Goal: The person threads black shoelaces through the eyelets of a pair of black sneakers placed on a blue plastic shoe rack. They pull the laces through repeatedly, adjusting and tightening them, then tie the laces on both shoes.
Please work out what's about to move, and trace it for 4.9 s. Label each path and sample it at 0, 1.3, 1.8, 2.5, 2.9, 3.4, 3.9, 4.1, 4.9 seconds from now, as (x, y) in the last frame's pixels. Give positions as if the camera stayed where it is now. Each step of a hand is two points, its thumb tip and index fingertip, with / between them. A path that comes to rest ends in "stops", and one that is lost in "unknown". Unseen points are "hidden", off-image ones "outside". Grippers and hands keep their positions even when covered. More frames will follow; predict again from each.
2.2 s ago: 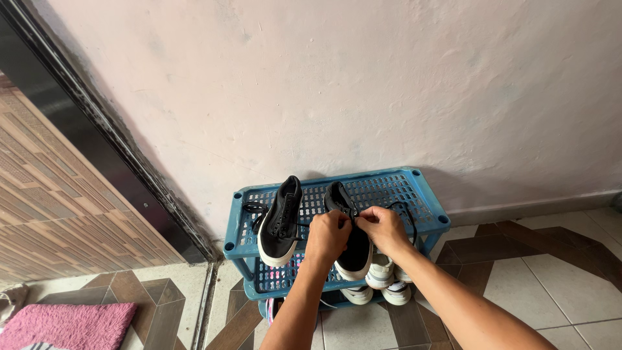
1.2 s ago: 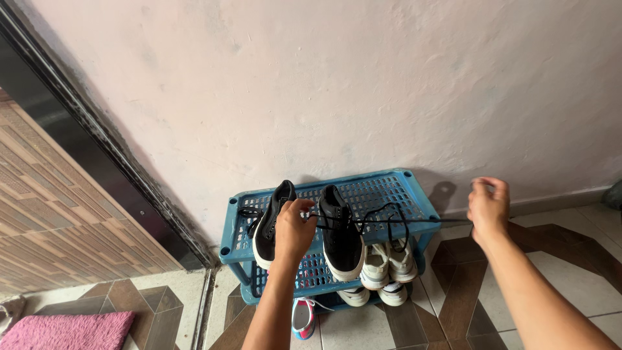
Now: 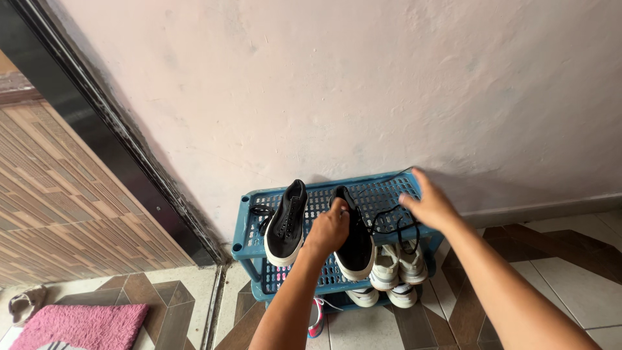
black shoelace: (379, 215) (396, 213) (370, 218) (339, 216) (339, 216) (339, 215) (336, 213) (328, 214) (343, 220)
left hand: (345, 215)/(343, 211) (328, 214)/(329, 214) (336, 220)/(333, 211) (334, 220)/(333, 214) (334, 219)/(334, 214) (333, 217)/(334, 214) (274, 195)/(270, 188) (234, 197)/(226, 191) (323, 216)/(323, 215)
right hand: (402, 196)/(413, 174) outside/(609, 173) (376, 196)/(374, 193) (342, 217)/(343, 214) (342, 218)/(342, 215) (343, 218)/(340, 212) (373, 202)/(367, 192) (372, 202)/(370, 192) (363, 227)/(366, 225)

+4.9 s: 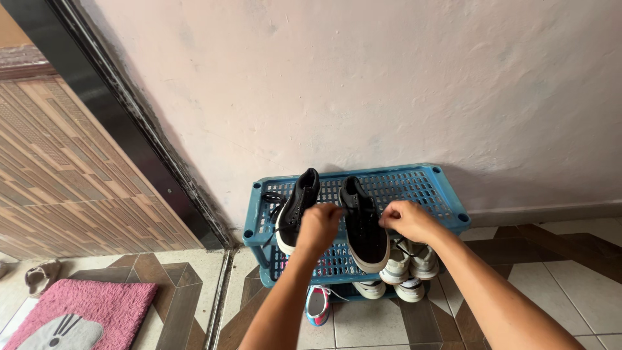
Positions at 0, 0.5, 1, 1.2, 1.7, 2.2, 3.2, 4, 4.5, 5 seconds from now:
black shoelace: (360, 214) (352, 207) (371, 207) (371, 208) (368, 208) (371, 210) (366, 213) (365, 209) (370, 206) (373, 208)
left hand: (340, 209)/(339, 208) (309, 199)/(307, 201) (364, 223)/(353, 209) (362, 222)/(355, 210) (359, 211)/(356, 208) (368, 225)/(364, 216) (363, 231)/(361, 220) (372, 214)/(356, 215) (370, 213)/(356, 215) (358, 210)/(355, 210)
right hand: (380, 222)/(383, 221) (385, 202)/(387, 203) (389, 193)/(387, 196) (390, 187)/(387, 191) (392, 188)/(390, 192) (393, 191)/(392, 195) (370, 215)/(370, 212) (370, 205)/(368, 208) (383, 196)/(379, 204) (391, 208)/(393, 210)

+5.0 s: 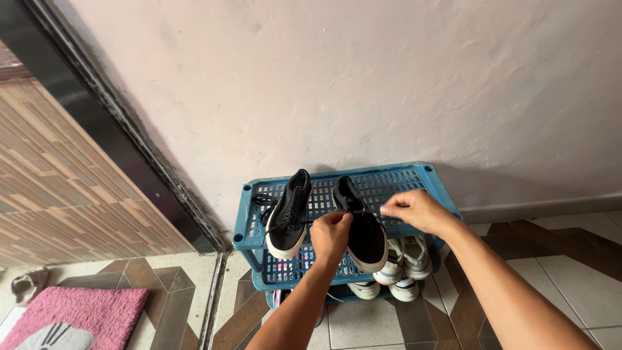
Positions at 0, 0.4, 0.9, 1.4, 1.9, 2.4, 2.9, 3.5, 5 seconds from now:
black shoelace: (363, 211) (372, 198) (394, 199) (371, 208) (369, 212) (363, 210) (360, 208) (357, 209) (402, 180)
left hand: (347, 214)/(345, 214) (347, 215)/(343, 216) (347, 215)/(345, 216) (353, 220)/(359, 208) (356, 221)/(353, 216) (349, 212)/(351, 212) (333, 204)/(344, 209) (333, 198)/(337, 206) (366, 223)/(359, 208)
right hand: (381, 211)/(382, 213) (447, 160)/(439, 169) (424, 164)/(441, 145) (374, 212)/(375, 208) (373, 224)/(377, 220) (374, 213)/(374, 215) (373, 215)/(373, 217) (370, 218)/(371, 215) (463, 122)/(457, 120)

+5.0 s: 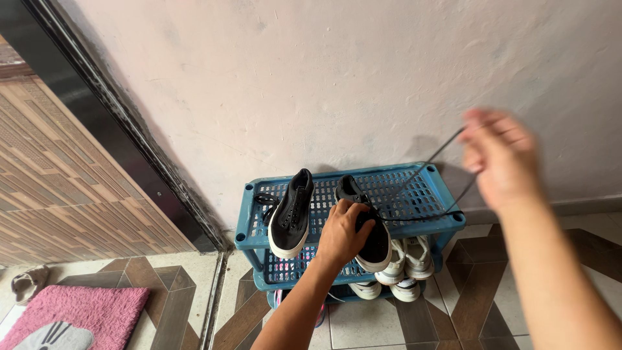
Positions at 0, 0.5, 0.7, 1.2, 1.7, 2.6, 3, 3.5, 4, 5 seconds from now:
black shoelace: (410, 180) (444, 180) (459, 191) (427, 215) (386, 215) (377, 212) (379, 214) (408, 210) (372, 214) (362, 216)
left hand: (372, 223)/(366, 208) (351, 220)/(358, 206) (352, 221)/(363, 203) (352, 211)/(352, 202) (353, 223)/(358, 216) (362, 228)/(356, 216) (360, 222)/(358, 215) (354, 227)/(357, 216) (353, 222)/(357, 214) (350, 221)/(351, 212)
right hand: (473, 121)/(468, 120) outside/(619, 87) outside/(611, 84) (494, 95)/(491, 95) (388, 200)/(390, 199) (379, 200)/(380, 208) (380, 214)/(383, 212) (431, 183)/(428, 190) (376, 215)/(375, 215) (367, 221)/(367, 217)

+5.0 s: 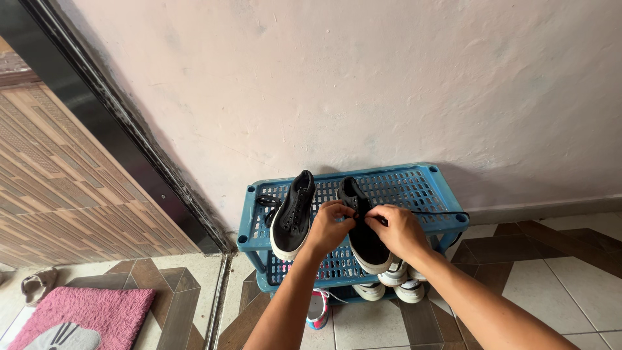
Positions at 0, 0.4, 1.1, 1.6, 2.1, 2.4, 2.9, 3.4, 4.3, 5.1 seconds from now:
black shoelace: (363, 216) (360, 216) (351, 211) (353, 221) (366, 211) (361, 208) (361, 213) (361, 213) (357, 217) (358, 220)
left hand: (351, 221)/(352, 212) (355, 221)/(353, 213) (305, 191)/(308, 193) (284, 197)/(270, 193) (333, 211)/(331, 210) (322, 211)/(320, 213) (358, 223)/(353, 202) (360, 229)/(357, 220) (327, 209)/(318, 213) (146, 218)/(162, 214)
right hand: (368, 220)/(368, 217) (367, 220)/(367, 216) (373, 224)/(377, 205) (389, 222)/(384, 201) (407, 194)/(411, 196) (407, 192)/(407, 195) (372, 227)/(367, 206) (374, 223)/(371, 216) (387, 214)/(396, 224) (621, 188)/(599, 200)

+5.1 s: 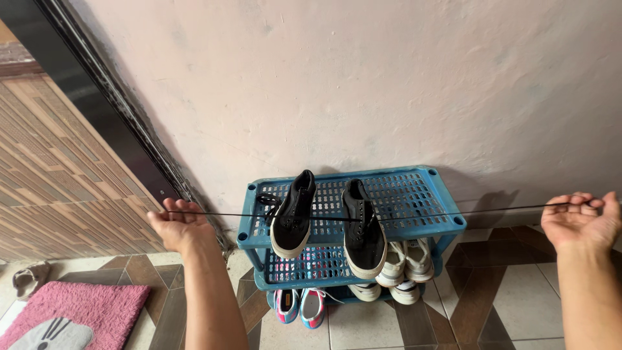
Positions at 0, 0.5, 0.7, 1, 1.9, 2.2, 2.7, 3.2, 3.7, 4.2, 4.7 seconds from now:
black sneaker with white sole: (363, 230) (363, 230) (363, 230) (363, 230) (379, 238) (379, 238) (374, 238) (372, 238) (373, 239) (371, 235) (370, 249)
black shoelace: (360, 220) (364, 226) (365, 226) (370, 227) (379, 216) (376, 214) (371, 221) (367, 219) (366, 217) (345, 214) (322, 234)
left hand: (149, 215)/(165, 211) (114, 220)/(127, 219) (112, 218)/(124, 219) (170, 193)/(165, 196) (374, 219)/(364, 217) (376, 222)/(361, 219) (362, 219)/(359, 217) (362, 220)/(359, 217) (361, 220)/(359, 218) (237, 189)/(237, 188) (186, 188)/(176, 188)
right hand: (616, 194)/(595, 205) outside outside unknown

